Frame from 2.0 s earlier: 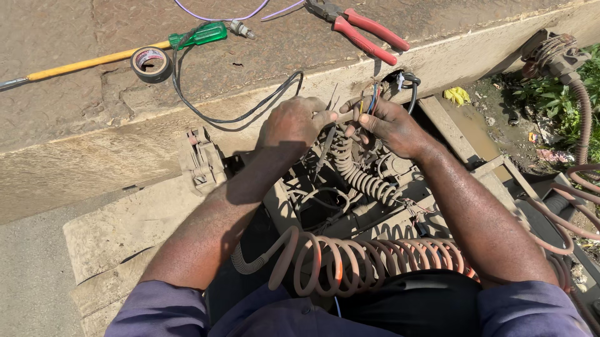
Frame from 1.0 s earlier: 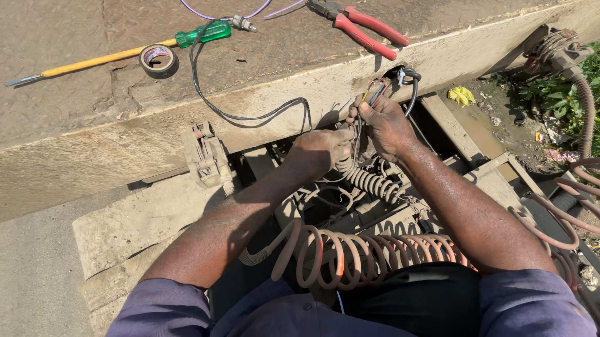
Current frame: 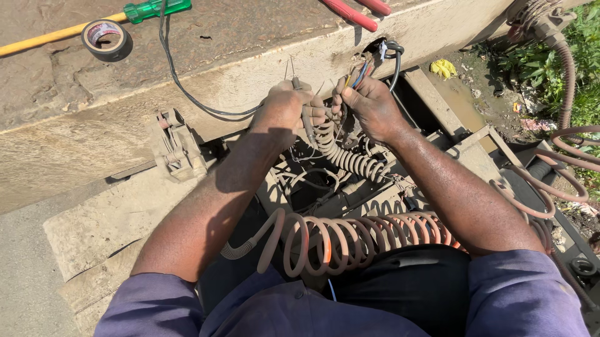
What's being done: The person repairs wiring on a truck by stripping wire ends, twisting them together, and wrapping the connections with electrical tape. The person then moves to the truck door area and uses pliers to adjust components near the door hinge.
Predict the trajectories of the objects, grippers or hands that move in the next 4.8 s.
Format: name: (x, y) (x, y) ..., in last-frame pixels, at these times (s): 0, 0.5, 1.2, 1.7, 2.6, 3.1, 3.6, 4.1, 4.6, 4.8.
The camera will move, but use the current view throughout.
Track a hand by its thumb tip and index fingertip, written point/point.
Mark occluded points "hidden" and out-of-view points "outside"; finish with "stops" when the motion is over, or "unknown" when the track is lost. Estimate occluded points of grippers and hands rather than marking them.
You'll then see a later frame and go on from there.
dark pen-shaped probe tool: (306, 114) (316, 68) (315, 60) (316, 59) (316, 57) hidden hidden hidden hidden hidden
black test lamp wire with bulb: (206, 109) (201, 108) (205, 107) (208, 107) (205, 104) (195, 102) (195, 102) (185, 92) stops
dusty cable with multicolored wire ends: (358, 75) (354, 41) (361, 28) (352, 27) (347, 39) (340, 38) (339, 37) stops
left hand: (314, 92)/(316, 92) (335, 74)/(331, 71) (328, 64)/(326, 69) (331, 64)/(326, 71) (328, 61)/(315, 60) (314, 36)/(317, 25) (315, 37)/(320, 30) (315, 36)/(308, 7) (313, 40)/(319, 19) (312, 41)/(321, 20)
right hand: (343, 89)/(338, 95) (339, 50)/(332, 53) (348, 37)/(342, 25) (340, 37)/(335, 32) (333, 45)/(331, 44) (328, 48)/(331, 44) (326, 47)/(328, 43) (326, 44)/(328, 40) (324, 46)/(323, 35) (325, 46)/(322, 32)

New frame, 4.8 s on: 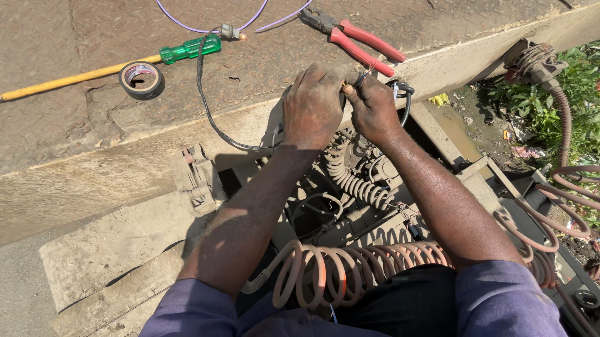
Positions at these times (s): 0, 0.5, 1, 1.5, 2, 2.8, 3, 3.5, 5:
dark pen-shaped probe tool: hidden hidden hidden hidden hidden hidden (284, 59) (261, 96) (280, 115)
black test lamp wire with bulb: (216, 129) (214, 128) (212, 125) (213, 127) (212, 108) (220, 92) (227, 90) (225, 110) (235, 122)
dusty cable with multicolored wire ends: (358, 80) (358, 80) (364, 76) (360, 80) (346, 85) (349, 82) (355, 82) (347, 79) (362, 101)
left hand: (336, 86)/(346, 68) (338, 83)/(345, 68) (358, 90)/(358, 68) (344, 92)/(357, 71) (346, 66)/(349, 55) (361, 73)/(365, 63) (362, 70)/(368, 65) (343, 69)/(347, 41) (341, 87)/(346, 78)
right hand: (345, 88)/(342, 75) (343, 87)/(342, 80) (342, 91)/(346, 87) (347, 90)/(349, 86) (340, 91)/(346, 86) (340, 93)/(345, 87) (343, 94)/(348, 88) (343, 88)/(346, 82) (359, 110)/(350, 103)

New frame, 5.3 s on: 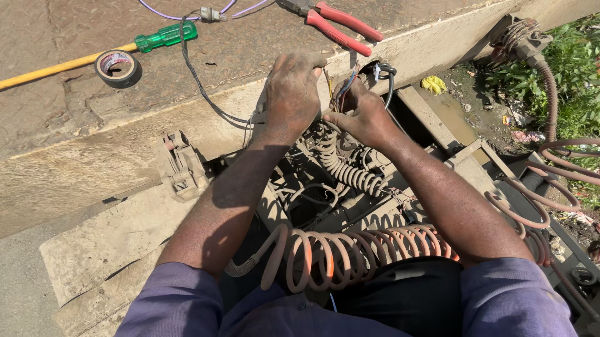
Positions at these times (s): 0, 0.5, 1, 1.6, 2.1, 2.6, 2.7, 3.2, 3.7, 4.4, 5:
dark pen-shaped probe tool: (261, 105) (260, 110) (281, 109) (358, 201) (233, 112) (129, 37) (125, 38) (125, 38) (125, 38) (125, 38) hidden
black test lamp wire with bulb: (216, 109) (217, 108) (215, 106) (253, 97) (201, 93) (231, 126) stops
dusty cable with multicolored wire ends: (341, 92) (353, 106) (355, 124) (380, 170) (375, 173) (368, 176) (364, 176) (357, 152) (357, 141) (347, 155) (350, 171)
black cable with colored wire ends: (391, 88) (391, 88) (391, 88) (391, 88) (391, 88) (391, 88) (391, 88) (391, 88) (391, 88) (389, 104) (393, 107)
left hand: (317, 69)/(321, 62) (315, 73)/(318, 67) (337, 96)/(346, 87) (335, 182)/(332, 172) (175, 35)/(173, 36) (170, 40)/(164, 31) (291, 119)/(290, 112) (351, 133)/(351, 131) (355, 129)/(357, 124) (343, 138)/(348, 134) (356, 156)/(358, 152)
right hand: (327, 117)/(338, 89) (345, 115)/(346, 113) (354, 132)/(351, 125) (370, 156)/(369, 160) (365, 159)/(366, 164) (357, 162)/(356, 166) (353, 164)/(352, 167) (370, 146)/(366, 148) (363, 132)/(365, 123) (369, 150)/(369, 154) (366, 157)/(360, 157)

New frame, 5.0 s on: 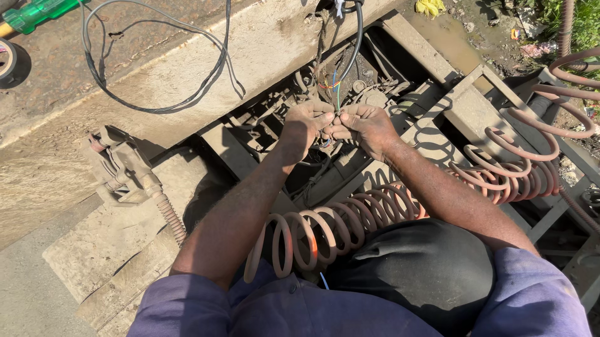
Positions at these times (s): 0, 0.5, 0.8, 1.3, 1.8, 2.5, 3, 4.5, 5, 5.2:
dusty cable with multicolored wire ends: (328, 133) (333, 133) (337, 131) (339, 127) (341, 125) (340, 126) (342, 125) (338, 118) (341, 120) (332, 121)
black cable with colored wire ends: (354, 51) (354, 51) (354, 51) (350, 48) (347, 49) (346, 52) (347, 48) (341, 46) (344, 58) (339, 67)
left hand: (332, 115)/(334, 109) (337, 115)/(343, 110) (340, 114)/(345, 108) (339, 112)/(344, 106) (342, 110)/(348, 108) (341, 111)/(349, 107) (342, 111)/(351, 107) (338, 104)/(345, 100) (345, 122)/(349, 117) (338, 119)/(339, 115)
right hand: (344, 114)/(338, 115) (344, 117)/(342, 116) (350, 106)/(347, 118) (348, 116)/(350, 108) (347, 117)/(356, 112) (348, 106)/(343, 119) (349, 103)/(347, 112) (349, 105)/(348, 117) outside outside

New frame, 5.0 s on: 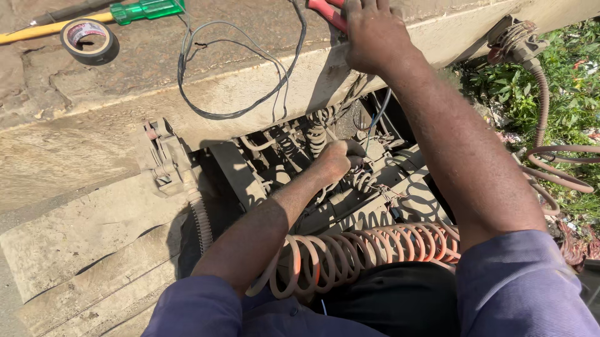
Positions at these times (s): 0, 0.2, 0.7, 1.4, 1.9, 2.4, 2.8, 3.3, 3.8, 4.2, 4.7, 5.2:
red-handled pliers: (328, 9) (326, 6) (406, 186) (402, 173) (391, 192) (408, 60) (352, 29) stops
roll of black electrical tape: (89, 40) (89, 40) (89, 40) (89, 40) (89, 40) (89, 40) (89, 40) (89, 40) (99, 39) (246, 67) hidden hidden
dusty cable with multicolored wire ends: (356, 159) (348, 158) (358, 162) (354, 160) (357, 158) (355, 156) (352, 163) (360, 165) (377, 176) (367, 170) stops
black cable with colored wire ends: (382, 109) (377, 115) (384, 99) (384, 98) (386, 97) (382, 102) (380, 110) (384, 101) (388, 104) (383, 106) (382, 108) (380, 112)
left hand: (360, 162)/(363, 158) (355, 157)/(356, 154) (355, 149)/(357, 142) (355, 151)/(357, 144) (355, 153)/(360, 147) (358, 156)/(355, 148) (350, 143)/(347, 148) (353, 163)/(343, 151) (138, 48)/(78, 26) (232, 92)/(223, 29) outside/(396, 336) outside/(397, 324)
right hand: (361, 48)/(353, 7) (355, 40)/(363, 6) (399, 203)/(404, 184) (423, 186)/(426, 178) (397, 205)/(391, 213) (406, 93)/(427, 90) (393, 62)/(402, 50) (366, 154)/(363, 161) (378, 153)/(375, 160) (361, 169)/(359, 161) (359, 170)/(360, 159) (364, 165)/(363, 160)

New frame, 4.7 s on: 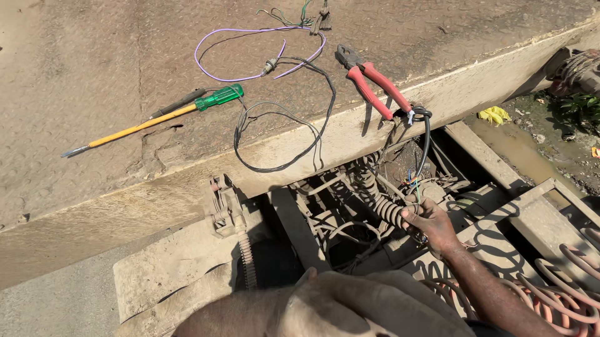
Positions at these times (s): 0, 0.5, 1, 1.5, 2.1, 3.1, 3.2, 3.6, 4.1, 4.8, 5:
left hand: outside outside outside outside (404, 201)/(402, 198) (424, 212)/(429, 208) (420, 202)/(413, 191) (406, 205)/(400, 207) (428, 193)/(426, 198) (416, 205)/(396, 210) (423, 198)/(423, 190)
right hand: (405, 213)/(406, 202) (411, 208)/(411, 202) (410, 209)/(412, 200) (414, 205)/(413, 198) (422, 201)/(417, 194) (419, 209)/(417, 208) (413, 211)/(412, 219) (417, 207)/(418, 204) (416, 206)/(413, 213) (419, 203)/(418, 207) (417, 204)/(417, 208)

